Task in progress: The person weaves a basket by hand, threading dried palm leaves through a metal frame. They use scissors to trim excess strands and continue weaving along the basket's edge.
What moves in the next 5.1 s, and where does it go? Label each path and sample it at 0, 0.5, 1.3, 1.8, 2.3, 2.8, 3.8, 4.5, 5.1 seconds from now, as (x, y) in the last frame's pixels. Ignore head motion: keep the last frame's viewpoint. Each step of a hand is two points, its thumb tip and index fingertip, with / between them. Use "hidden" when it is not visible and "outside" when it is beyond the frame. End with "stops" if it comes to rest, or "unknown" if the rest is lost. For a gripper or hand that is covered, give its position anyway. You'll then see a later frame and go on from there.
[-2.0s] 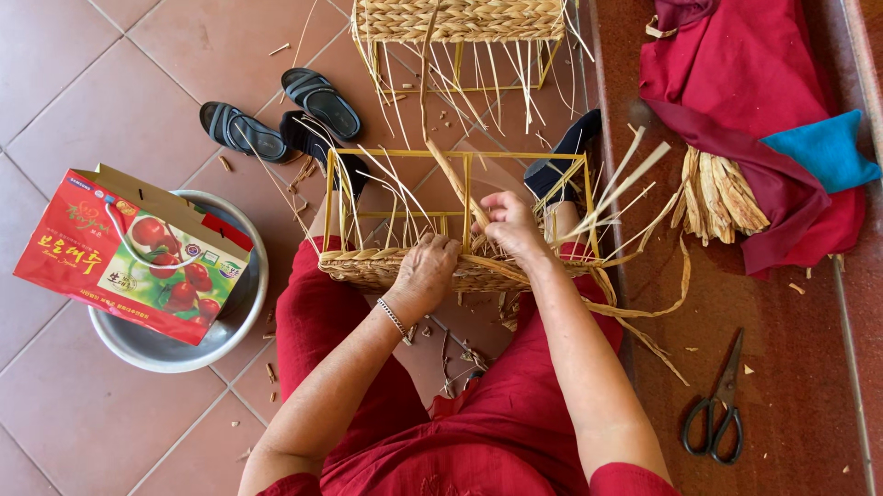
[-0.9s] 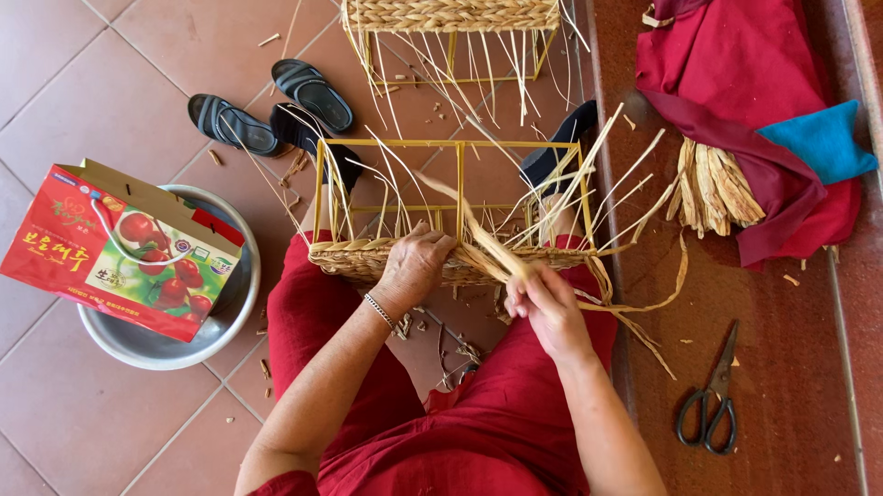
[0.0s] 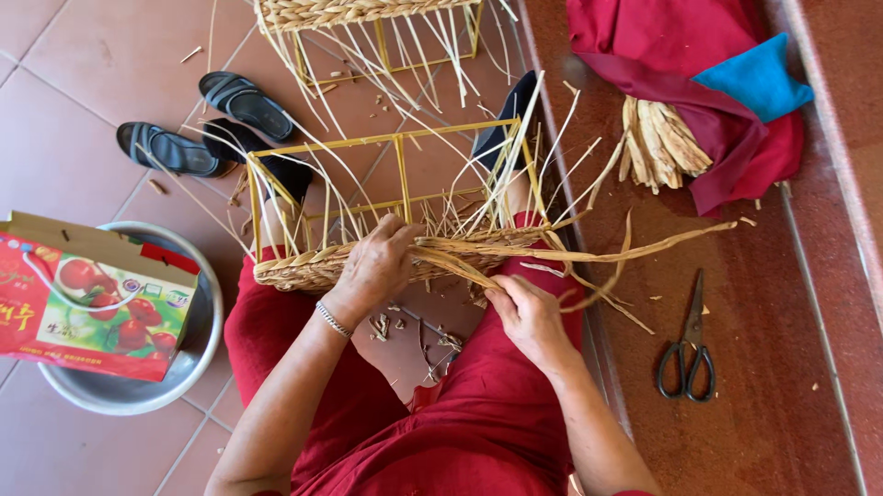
long dried palm leaf weaving strands: (517, 269) (533, 247) (529, 250) (532, 255) (515, 258) (518, 260) (555, 242) (554, 251) (552, 256)
left hand: (403, 254)/(419, 229) (434, 266)/(438, 236) (431, 256)/(440, 226) (424, 254)/(421, 250) (426, 231)/(428, 226) (432, 227)/(423, 199) (456, 261)/(453, 233) (444, 238)/(443, 235) (448, 221)/(450, 218)
right hand: (490, 293)/(493, 280) (484, 225)/(480, 222) (505, 234)/(515, 225) (438, 229)/(457, 227) (460, 246)/(481, 244) (463, 256)/(481, 248) (480, 221)/(492, 225) (461, 227)/(483, 227) (477, 244)/(498, 236)

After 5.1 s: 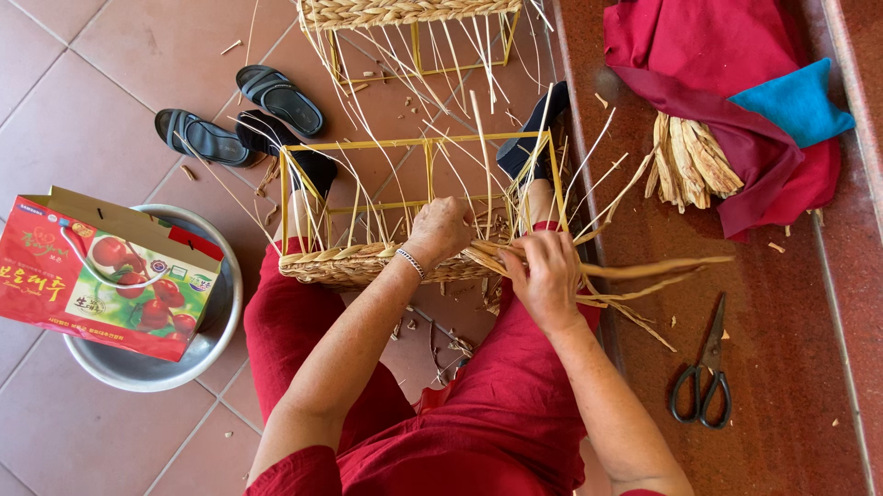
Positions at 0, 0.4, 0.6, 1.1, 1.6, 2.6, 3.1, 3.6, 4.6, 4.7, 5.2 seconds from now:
long dried palm leaf weaving strands: (573, 270) (576, 273) (582, 268) (595, 275) (586, 280) (544, 286) (562, 287) stops
left hand: (469, 227)/(471, 225) (469, 234)/(484, 218) (471, 235)/(489, 222) (504, 261)/(488, 239) (483, 249)/(479, 238) (488, 182)/(485, 172) (506, 163)/(508, 150) (523, 175)/(523, 162) (533, 183)/(532, 169) (536, 186)/(528, 176) (533, 179)/(528, 167)
right hand: (498, 252)/(518, 247) (500, 280)/(515, 266) (528, 257)/(535, 250) (536, 248)/(559, 255) (525, 258)/(529, 251) (508, 225)/(514, 219) (523, 147)/(520, 143) (537, 164)/(535, 167) (548, 170)/(538, 173) stops

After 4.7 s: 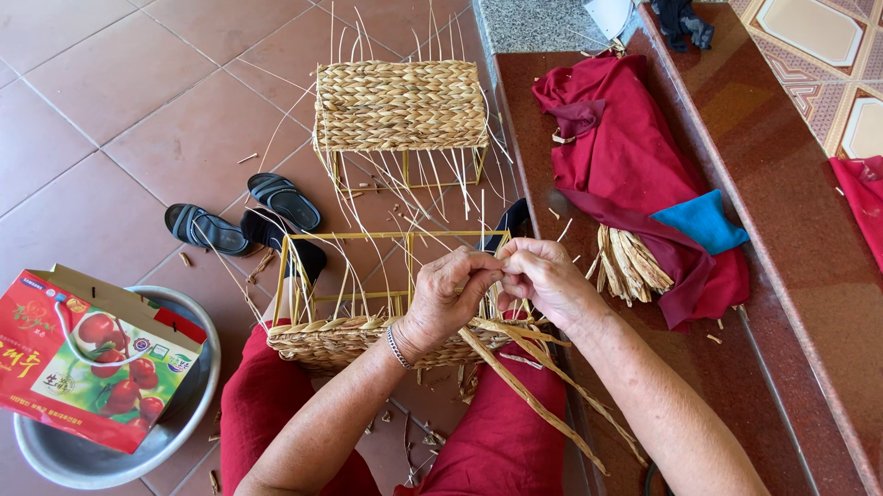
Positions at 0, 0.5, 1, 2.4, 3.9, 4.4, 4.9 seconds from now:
black-handled scissors: (654, 407) (654, 407) (654, 407) (654, 407) (672, 466) (694, 465) (512, 437)
short thin pale fibre strip: hidden hidden hidden hidden (407, 389) (391, 378) (394, 380)
left hand: (497, 274)/(491, 266) (495, 269)/(491, 259) (494, 283)/(487, 276) (426, 333)/(425, 322) (432, 379)/(438, 366) (427, 362)/(431, 349) (427, 366)/(433, 353)
right hand: (505, 264)/(500, 266) (504, 263)/(500, 267) (503, 274)/(499, 280) (586, 358)/(585, 363) (657, 481)/(685, 477) (699, 462)/(682, 459) (543, 469)/(498, 436)

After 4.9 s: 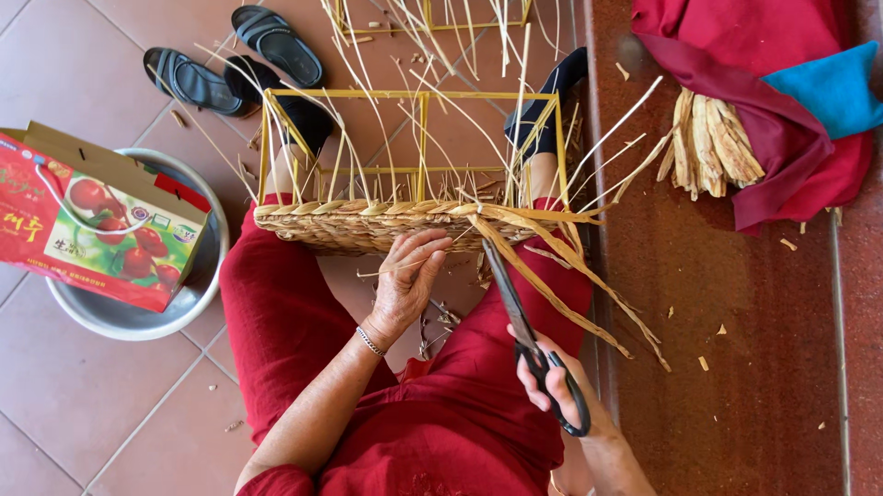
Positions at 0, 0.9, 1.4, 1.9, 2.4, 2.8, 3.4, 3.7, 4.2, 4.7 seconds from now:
black-handled scissors: (531, 347) (520, 339) (591, 340) (696, 360) (715, 389) (725, 397) stops
long dried palm leaf weaving strands: (555, 255) (555, 255) (555, 255) (555, 255) (555, 255) (561, 266) (573, 262) (593, 251) (592, 245) (589, 245)
short thin pale fibre strip: (403, 267) (452, 278) (481, 328) stops
left hand: (441, 254)/(449, 240) (438, 290)/(446, 261) (482, 199)/(478, 190) (480, 185)/(475, 178) (475, 196)/(470, 158) (472, 206)/(486, 178) (489, 205)/(502, 193) (489, 243)/(509, 212) (504, 218)/(498, 202) (495, 208)/(484, 200)
right hand: (561, 373)/(514, 330) (532, 354)/(507, 328) (598, 361)/(577, 330) (675, 361)/(690, 353) (686, 400)/(717, 399) (549, 302)/(562, 290) (534, 264)/(543, 255) (537, 230)/(550, 219) (564, 230)/(566, 228) (518, 214)/(537, 206)

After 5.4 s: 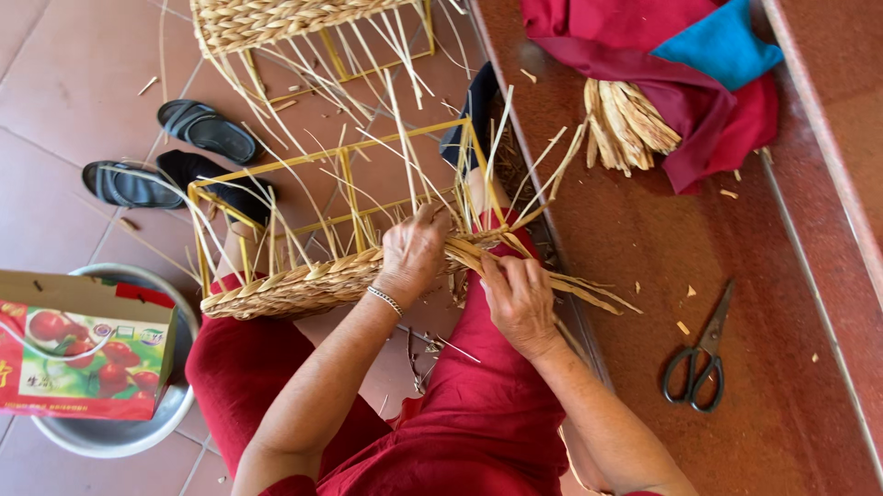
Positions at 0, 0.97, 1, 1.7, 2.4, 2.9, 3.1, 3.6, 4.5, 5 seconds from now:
long dried palm leaf weaving strands: (524, 273) (535, 251) (535, 251) (543, 247) (545, 249) (545, 262) (547, 266) (554, 268) (555, 246) (556, 246)
left hand: (434, 236)/(440, 221) (470, 266)/(466, 239) (473, 264)/(465, 239) (454, 236)/(460, 223) (459, 248)/(458, 236) (460, 221)/(452, 216) (462, 218)/(458, 210) (459, 227)/(467, 217) (473, 223)/(474, 214) (475, 222)/(464, 220)
right hand: (483, 278)/(488, 253) (512, 240)/(509, 229) (516, 240)/(513, 229) (530, 224)/(528, 223) (479, 236)/(488, 225) (488, 240)/(499, 243) (501, 241)/(509, 235) (524, 269)/(528, 254) (538, 218)/(543, 215) (490, 227)/(509, 225)

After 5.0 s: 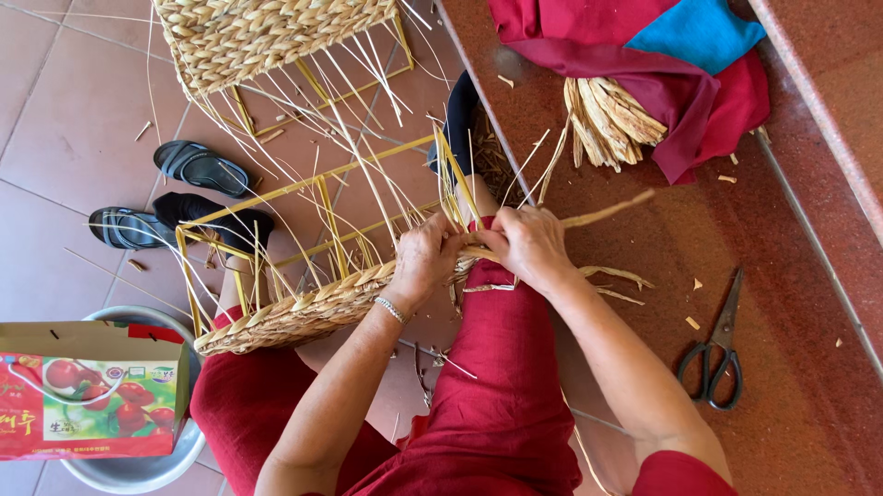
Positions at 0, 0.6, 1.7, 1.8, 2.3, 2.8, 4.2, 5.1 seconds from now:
long dried palm leaf weaving strands: (549, 248) (554, 260) (546, 269) (542, 267) (522, 262) (529, 257) (542, 268) (540, 264)
left hand: (464, 232)/(452, 230) (469, 233)/(471, 221) (478, 219)/(465, 223) (480, 223)/(470, 229) (467, 235)/(464, 230) (475, 240)/(472, 245) (477, 236)/(473, 242) (490, 240)/(472, 244)
right hand: (480, 235)/(499, 231) (513, 266)/(513, 245) (484, 225)/(480, 210) (476, 210)/(470, 195) (478, 203)/(475, 210) (559, 224)/(549, 224) (484, 310)/(496, 298) (504, 283)/(507, 279)

